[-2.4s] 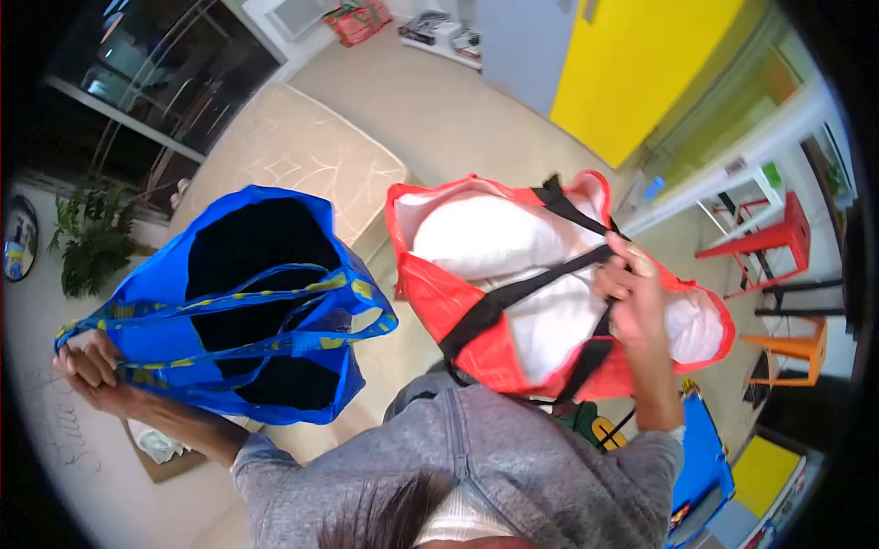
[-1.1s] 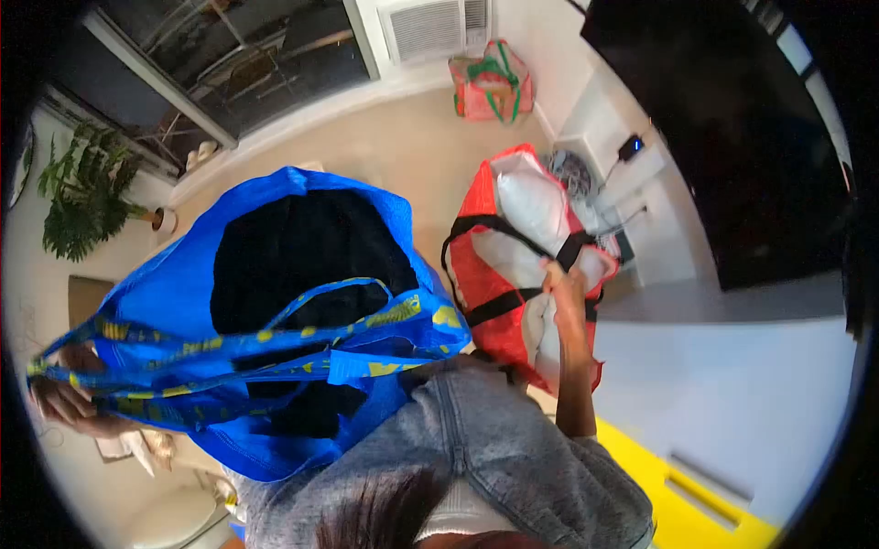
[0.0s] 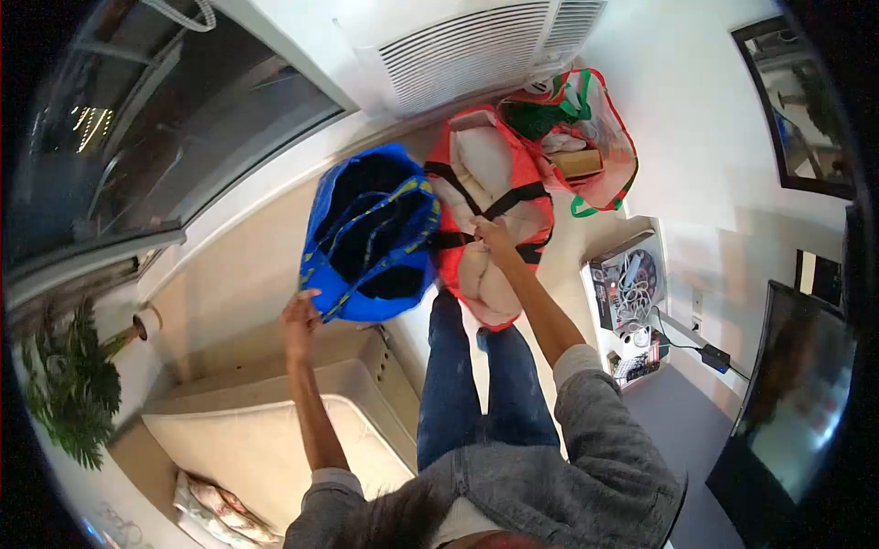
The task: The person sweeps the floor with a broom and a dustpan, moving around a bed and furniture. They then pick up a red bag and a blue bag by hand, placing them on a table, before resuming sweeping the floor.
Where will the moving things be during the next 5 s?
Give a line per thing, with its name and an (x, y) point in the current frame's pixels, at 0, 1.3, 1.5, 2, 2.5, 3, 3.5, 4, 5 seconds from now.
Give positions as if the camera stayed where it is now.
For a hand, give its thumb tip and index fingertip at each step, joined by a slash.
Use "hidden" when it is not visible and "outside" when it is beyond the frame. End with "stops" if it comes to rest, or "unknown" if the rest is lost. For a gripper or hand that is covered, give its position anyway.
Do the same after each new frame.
blue tote bag: (371, 236) (383, 180) (383, 180) (383, 180) (383, 180) (383, 180) (371, 198) (472, 172) (486, 158)
red bag with white pillows: (488, 213) (468, 187) (468, 187) (468, 187) (503, 173) (538, 161) (551, 126) stops
watermelon print bag: (577, 140) (606, 137) (601, 151) (587, 115) (613, 126) stops
left hand: (304, 293)/(314, 292) (609, 180)/(603, 183) (617, 180)/(610, 185) (596, 183)/(586, 168) (476, 172)/(471, 187) (507, 167)/(503, 177) (346, 227)/(333, 218) (452, 180)/(447, 179) (434, 210)/(433, 220)
right hand: (475, 222)/(474, 228) (625, 120)/(630, 128) (628, 107)/(630, 110) (613, 92)/(619, 82) (569, 145)/(573, 148) (591, 117)/(596, 113) (414, 189)/(429, 190) (525, 172)/(531, 177) (478, 413)/(477, 413)

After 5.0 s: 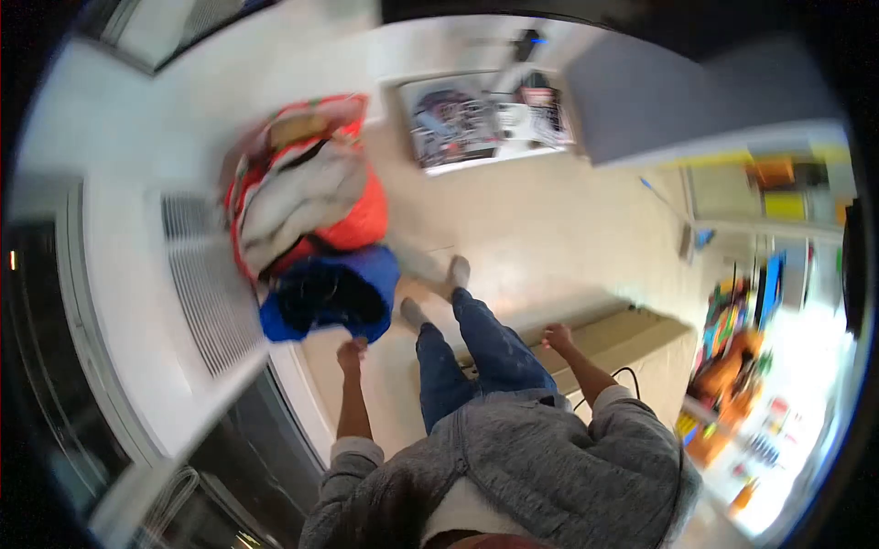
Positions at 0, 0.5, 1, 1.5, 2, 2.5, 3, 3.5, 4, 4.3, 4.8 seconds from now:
broom with blue head: (669, 209) (669, 209) (669, 209) (669, 209) (672, 213) (734, 225) (736, 237) (747, 285) (746, 298) (740, 317) (739, 270)
gray long-handled dustpan: (689, 243) (689, 243) (689, 243) (689, 243) (689, 243) (689, 243) (689, 243) (689, 243) (692, 236) (708, 247) (691, 263)
left hand: (351, 341)/(358, 343) (490, 249)/(488, 255) (618, 202)/(614, 204) (641, 196)/(643, 185) (664, 209)/(664, 206) (815, 219)/(812, 219) (838, 292)/(834, 290) (767, 245)/(769, 231) (743, 241)/(742, 240) (768, 274)/(768, 274) (758, 312)/(758, 311)
right hand: (542, 336)/(544, 335) (583, 370)/(583, 371) (660, 319)/(656, 321) (675, 247)/(672, 247) (676, 218)/(668, 219) (746, 219)/(747, 219) (759, 237)/(759, 237) (760, 306)/(760, 308) (762, 319)/(758, 319) (756, 329)/(754, 329) (756, 278)/(754, 278)

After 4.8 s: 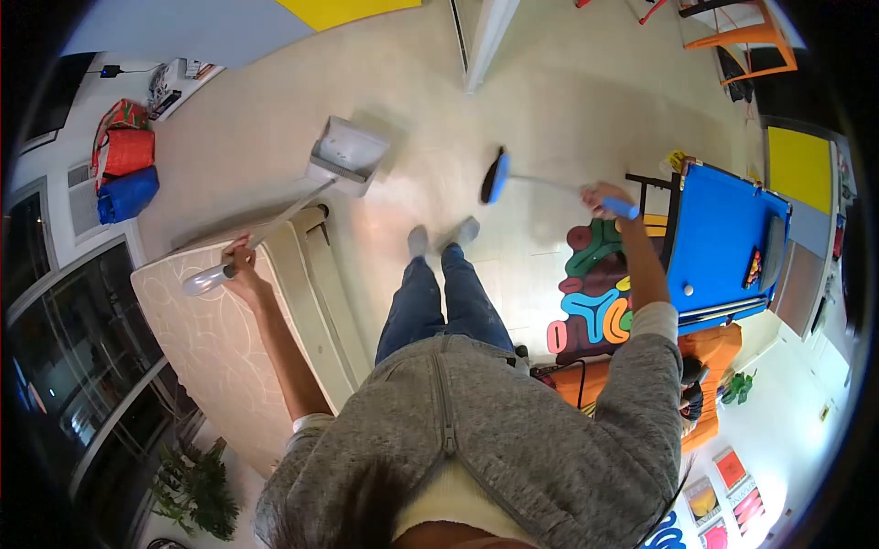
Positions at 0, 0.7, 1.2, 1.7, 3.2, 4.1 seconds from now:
broom with blue head: (552, 185) (479, 329) (542, 209) (572, 226) (579, 70) (668, 100)
gray long-handled dustpan: (346, 156) (411, 174) (405, 176) (409, 176) (492, 129) (548, 52)
left hand: (242, 246)/(241, 243) (295, 195)/(293, 195) (314, 213)/(311, 211) (349, 261)/(348, 261) (503, 162)/(506, 162) (570, 17)/(574, 16)
right hand: (579, 205)/(575, 205) (477, 361)/(477, 353) (566, 204)/(565, 210) (585, 253)/(582, 229) (597, 74)/(589, 70) (677, 99)/(674, 98)

